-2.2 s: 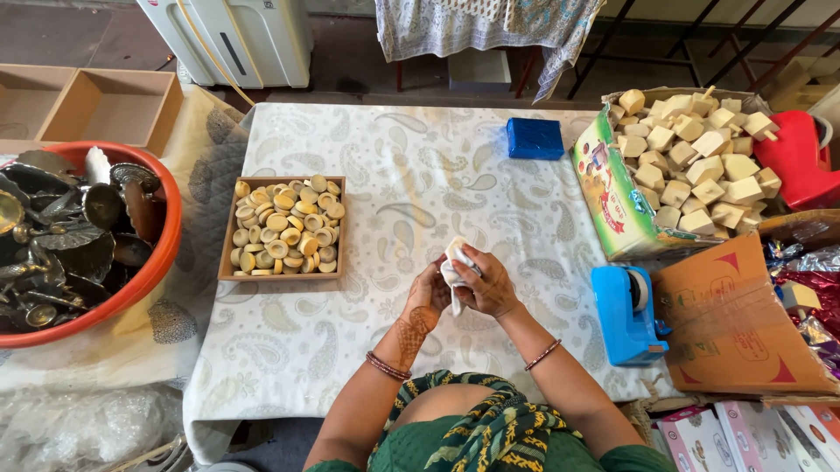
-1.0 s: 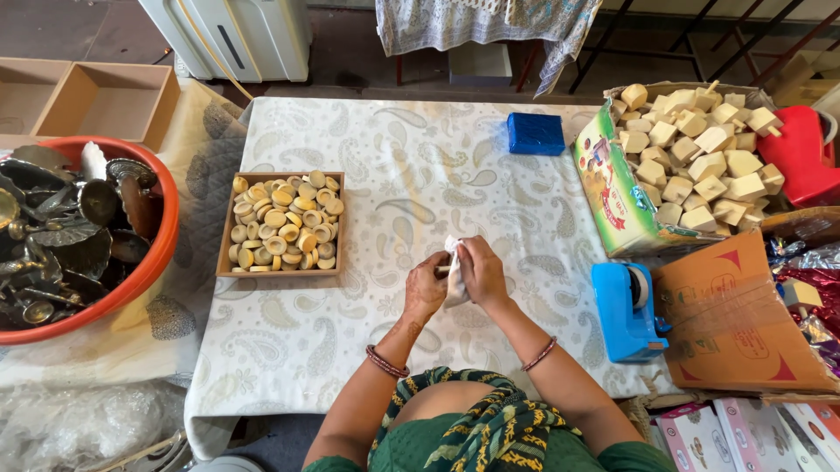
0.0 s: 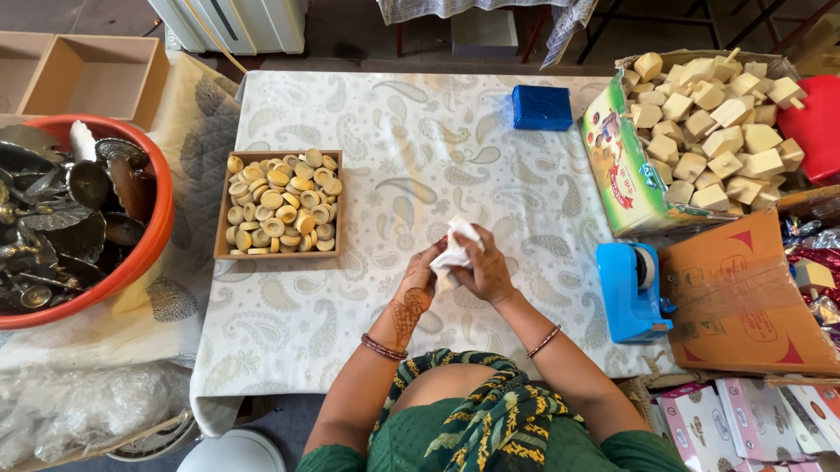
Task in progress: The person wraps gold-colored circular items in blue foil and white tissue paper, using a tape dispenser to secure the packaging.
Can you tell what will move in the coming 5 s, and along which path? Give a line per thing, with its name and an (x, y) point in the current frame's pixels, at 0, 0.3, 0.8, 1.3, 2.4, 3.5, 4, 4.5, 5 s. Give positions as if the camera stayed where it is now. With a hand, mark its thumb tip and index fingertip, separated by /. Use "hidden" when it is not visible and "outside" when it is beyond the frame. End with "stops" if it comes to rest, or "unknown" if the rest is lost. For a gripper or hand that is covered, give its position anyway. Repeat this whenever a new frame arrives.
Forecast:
white wiping cloth: (455, 246) (462, 248) (463, 260) (453, 244) (447, 266) (463, 251) (466, 253) (485, 246) (443, 243)
pale wooden spinning top: (454, 249) (451, 249) (451, 258) hidden (433, 235) (433, 232) (434, 238) (436, 244) (430, 221)
left hand: (441, 244)/(450, 240) (453, 264)/(445, 243) (453, 264)/(451, 242) (429, 247)/(439, 240) (440, 244)/(423, 228) (428, 234)/(423, 225) (459, 263)/(454, 239) (436, 272)/(432, 234) (427, 247)/(439, 241)
right hand: (441, 272)/(451, 238) (472, 232)/(466, 234) (462, 233)/(458, 233) (452, 261)/(451, 234) (455, 250)/(448, 240) (463, 242)/(465, 236) (478, 226)/(458, 223) (487, 262)/(482, 236) (461, 268)/(441, 250)

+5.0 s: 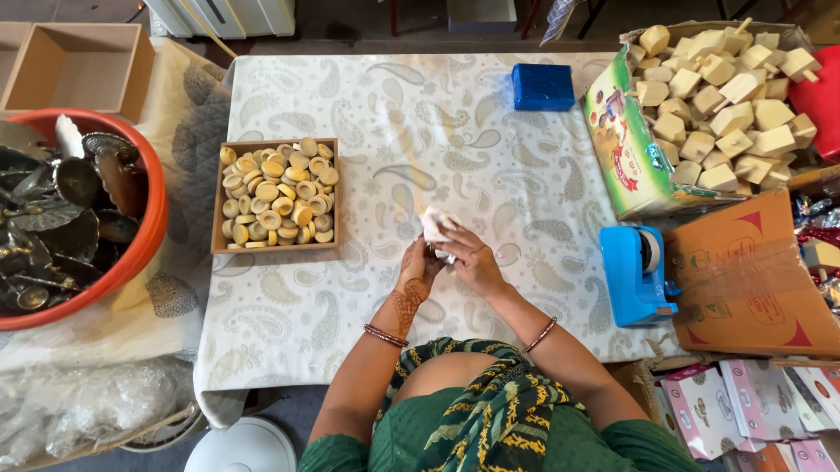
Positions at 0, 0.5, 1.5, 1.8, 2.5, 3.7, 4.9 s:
white wiping cloth: (437, 232) (453, 258) (436, 239) (454, 259) (449, 238) (455, 227) (454, 259)
pale wooden spinning top: hidden hidden hidden (437, 254) (437, 250) (443, 242) (443, 234)
left hand: (422, 235)/(434, 229) (443, 251)/(445, 239) (440, 255)/(426, 220) (447, 265)/(426, 212) (442, 257)/(439, 233) (452, 252)/(443, 230) (447, 246)/(439, 230)
right hand: (457, 256)/(435, 239) (458, 239)/(451, 223) (443, 263)/(432, 245) (445, 240)/(442, 227) (448, 241)/(444, 227) (466, 245)/(457, 227) (466, 219)/(452, 227)

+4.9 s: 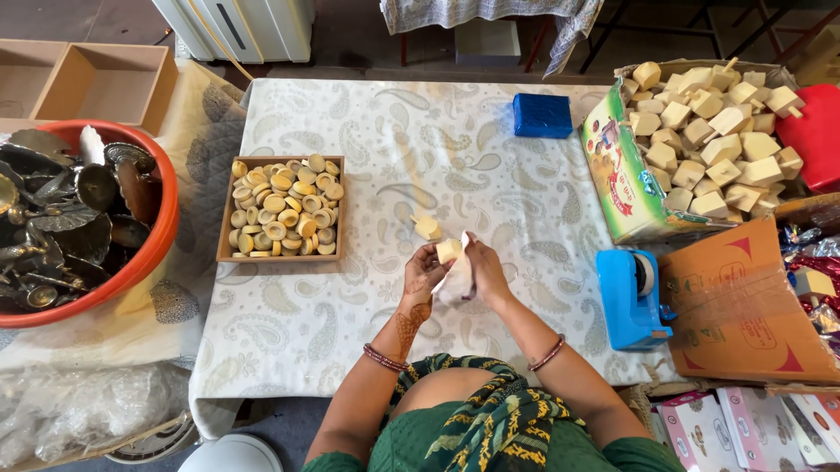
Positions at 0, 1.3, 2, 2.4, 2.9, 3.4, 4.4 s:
white wiping cloth: (458, 275) (469, 257) (452, 251) (459, 260) (468, 264) (474, 292) (465, 255)
pale wooden spinning top: (449, 250) (443, 249) (444, 261) (444, 267) (459, 258) (458, 271) hidden
left hand: (452, 262)/(444, 247) (451, 263)/(439, 235) (455, 277)/(439, 250) (458, 275)/(454, 247) (462, 273)/(448, 252) (465, 280)/(462, 237) (453, 260)/(449, 263)
right hand: (471, 237)/(457, 245) (477, 247)/(478, 238) (453, 261)/(452, 243) (452, 265)/(452, 243) (479, 247)/(473, 238) (468, 247)/(457, 245) (463, 270)/(465, 245)

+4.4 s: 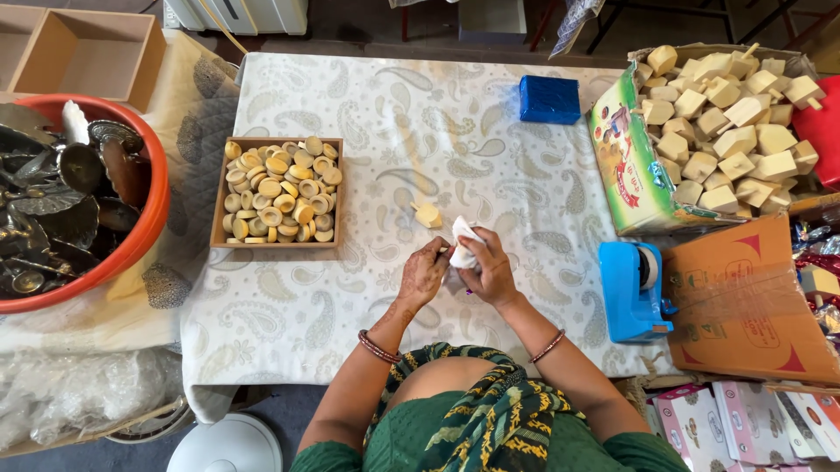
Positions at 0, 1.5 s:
left hand: (452, 250)/(448, 253) (439, 276)/(443, 252)
right hand: (462, 261)/(464, 236) (457, 239)/(459, 240)

